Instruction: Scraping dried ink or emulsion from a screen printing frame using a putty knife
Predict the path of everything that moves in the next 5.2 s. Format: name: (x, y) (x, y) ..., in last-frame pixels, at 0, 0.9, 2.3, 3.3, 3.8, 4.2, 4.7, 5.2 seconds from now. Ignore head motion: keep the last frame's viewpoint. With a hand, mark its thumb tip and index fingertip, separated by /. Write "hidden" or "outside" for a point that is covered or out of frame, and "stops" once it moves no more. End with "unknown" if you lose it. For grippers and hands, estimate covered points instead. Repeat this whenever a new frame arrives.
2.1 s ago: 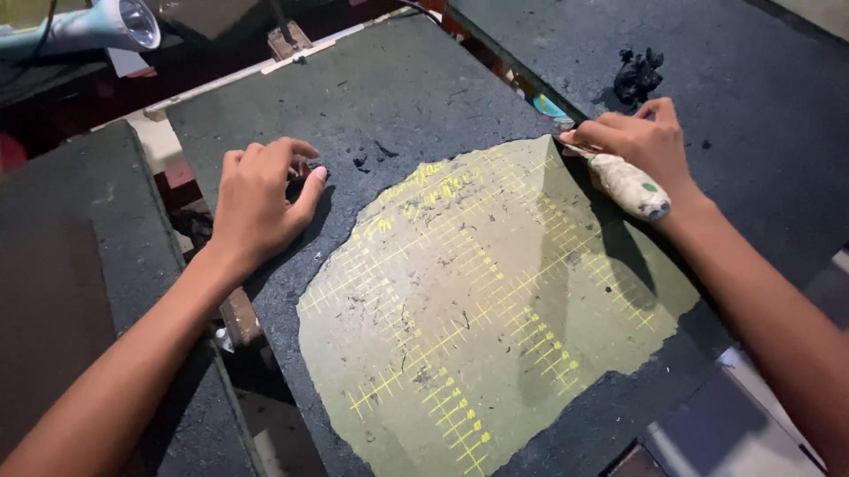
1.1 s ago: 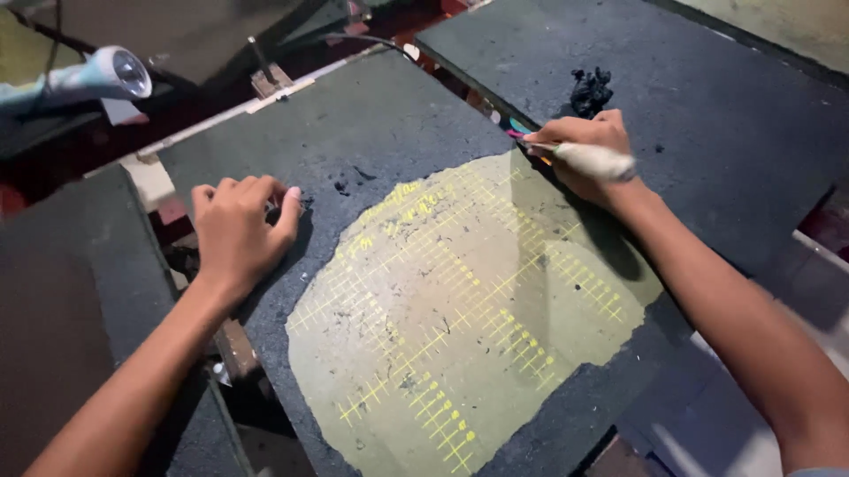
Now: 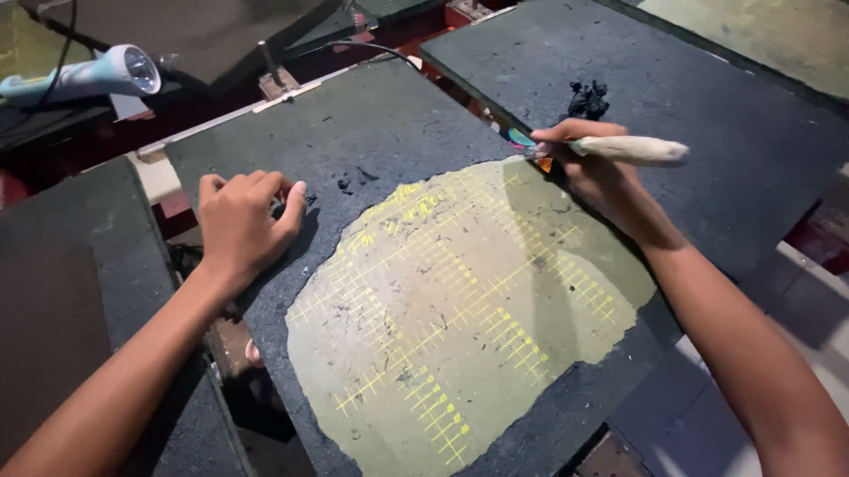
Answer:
putty knife with paint-crusted white handle: (605, 148) (603, 158) (599, 164) (591, 165) (605, 143) (594, 153) (612, 147) (594, 154)
right hand: (539, 144)/(530, 139) (539, 163)/(531, 152) (544, 165)/(537, 152) (539, 165)/(533, 149) (536, 150)/(528, 144) (542, 157)/(530, 149) (552, 146)/(542, 140) (555, 161)/(534, 148)

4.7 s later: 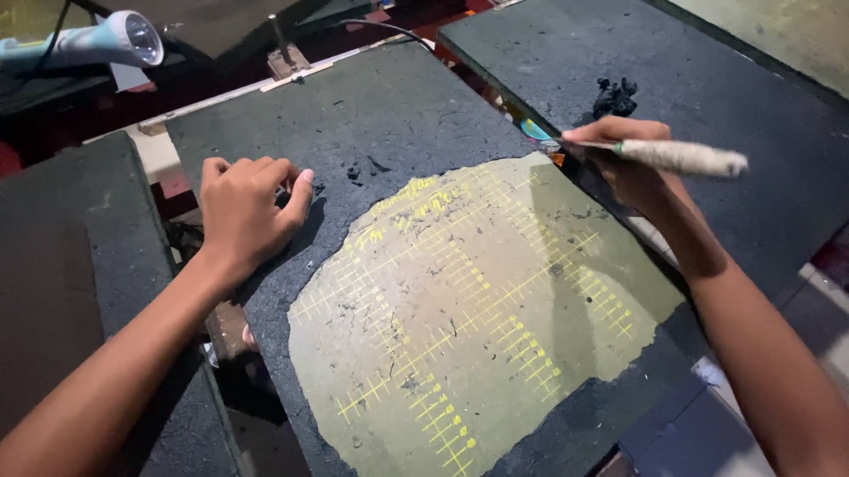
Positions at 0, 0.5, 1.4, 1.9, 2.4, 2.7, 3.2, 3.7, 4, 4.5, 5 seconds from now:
putty knife with paint-crusted white handle: (642, 152) (621, 158) (609, 173) (645, 154) (575, 201) (574, 201) (573, 199) (569, 198) (568, 201) (610, 207) (485, 251)
left hand: (309, 177)/(295, 193) (311, 176)/(297, 190) (312, 176)/(297, 192) (309, 174)/(292, 194) (310, 178)/(295, 191) (310, 178)/(294, 192) (312, 180)/(292, 192) (316, 181)/(296, 194) (312, 181)/(295, 189) (303, 186)/(293, 185) (321, 196)/(313, 197)
right hand: (577, 147)/(567, 140) (578, 163)/(557, 148) (566, 160)/(557, 145) (580, 137)/(576, 129) (545, 177)/(543, 170) (531, 174)/(527, 162) (540, 182)/(533, 164) (533, 176)/(529, 164) (534, 175)/(526, 166) (545, 142)/(558, 133) (433, 218)/(418, 220)

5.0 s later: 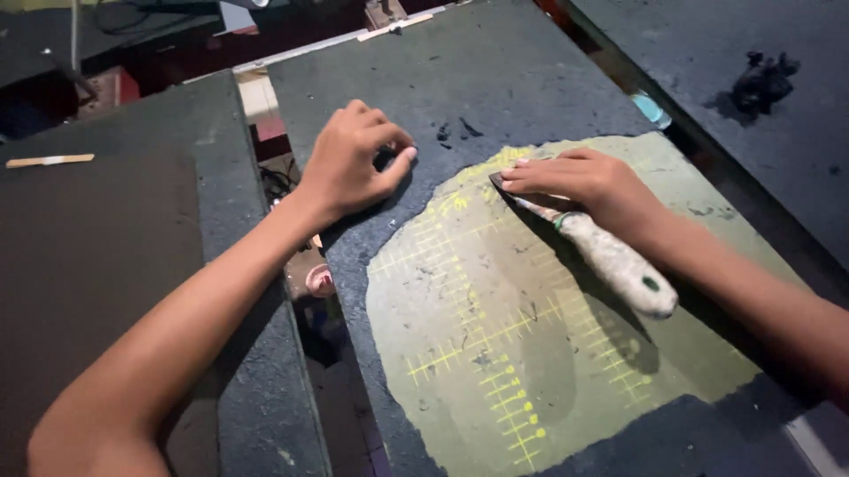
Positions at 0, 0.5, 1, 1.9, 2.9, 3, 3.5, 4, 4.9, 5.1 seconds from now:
putty knife with paint-crusted white handle: (584, 235) (573, 210) (575, 200) (594, 159) (641, 128) (644, 128) (581, 169) (590, 165) (567, 173) (567, 142)
left hand: (411, 153)/(403, 154) (407, 154)/(424, 139) (412, 155)/(419, 137) (411, 154)/(413, 143) (410, 151)/(410, 144) (413, 151)/(411, 142) (413, 149)/(409, 140) (417, 151)/(411, 143) (431, 156)/(418, 145) (430, 151)/(418, 140)
right hand: (530, 190)/(514, 190) (512, 178)/(499, 167) (513, 155)/(490, 150) (508, 154)/(499, 145) (538, 129)/(537, 119) (530, 124)/(535, 125) (511, 162)/(508, 163) (504, 160)/(505, 166) (515, 175)/(503, 160) (506, 158)/(492, 157)

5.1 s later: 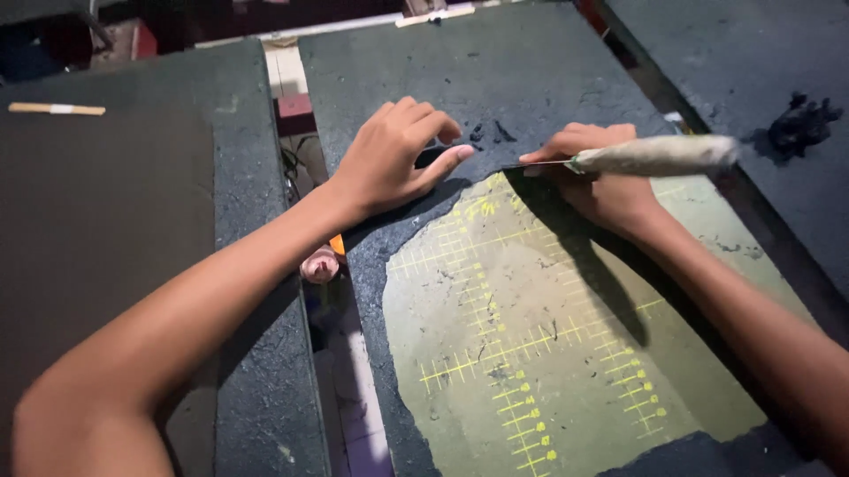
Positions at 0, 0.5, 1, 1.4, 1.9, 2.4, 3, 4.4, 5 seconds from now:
putty knife with paint-crusted white handle: (608, 160) (586, 186) (721, 146) (686, 183) (625, 209) (677, 165) (600, 202) (655, 192) (661, 185)
left hand: (466, 152)/(455, 139) (465, 156)/(456, 141) (460, 148)/(452, 142) (452, 149)/(447, 139) (453, 151)/(448, 141) (453, 150)/(449, 142) (452, 150)/(452, 116) (449, 151)/(449, 125) (448, 150)/(449, 126)
right hand: (541, 168)/(527, 165) (537, 187)/(540, 171) (639, 108)/(618, 88) (657, 172)/(604, 118) (585, 194)/(545, 163) (598, 164)/(581, 153) (563, 184)/(548, 154) (628, 193)/(568, 167) (601, 170)/(567, 161)

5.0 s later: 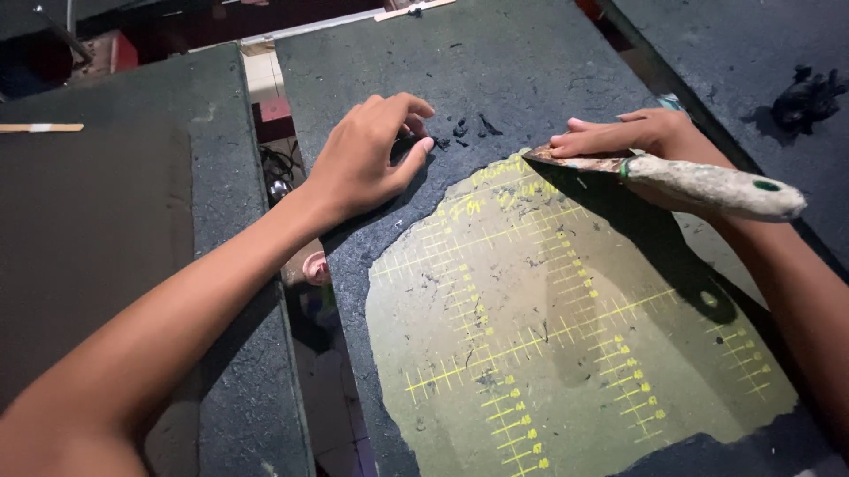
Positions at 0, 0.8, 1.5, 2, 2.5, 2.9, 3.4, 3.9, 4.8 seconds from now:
putty knife with paint-crusted white handle: (653, 172) (644, 164) (632, 172) (627, 180) (726, 118) (639, 192) (626, 206) (619, 187) (666, 127)
right hand: (589, 160)/(554, 151) (584, 159)/(556, 148) (579, 163)/(549, 147) (609, 176)/(555, 152) (629, 111)/(613, 95) (660, 146)/(599, 150) (611, 162)/(564, 160) (585, 162)/(560, 145) (584, 145)/(564, 138)

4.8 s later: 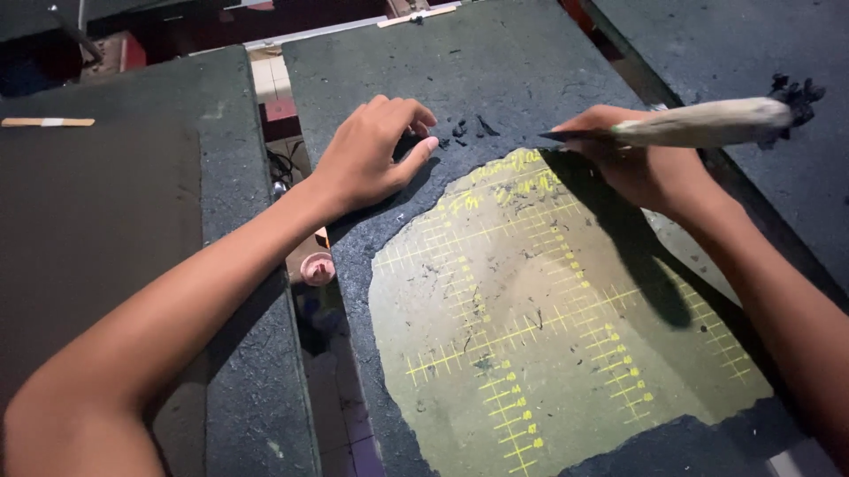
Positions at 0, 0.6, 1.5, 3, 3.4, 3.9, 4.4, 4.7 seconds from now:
putty knife with paint-crusted white handle: (650, 130) (608, 158) (602, 152) (707, 190) (747, 302) (690, 286) (819, 308) (836, 335)
left hand: (434, 145)/(428, 134) (434, 147)/(427, 133) (435, 146)/(428, 132) (436, 127)/(434, 119) (643, 359)/(625, 325) (693, 415)/(653, 397) (719, 382)/(696, 390) (746, 402)/(701, 393)
right hand: (575, 146)/(556, 140) (573, 164)/(547, 145) (555, 155)/(539, 146) (715, 288)/(723, 270) (708, 376)/(687, 326) (667, 380)/(700, 372) (750, 364)/(742, 344) (747, 383)/(790, 390)

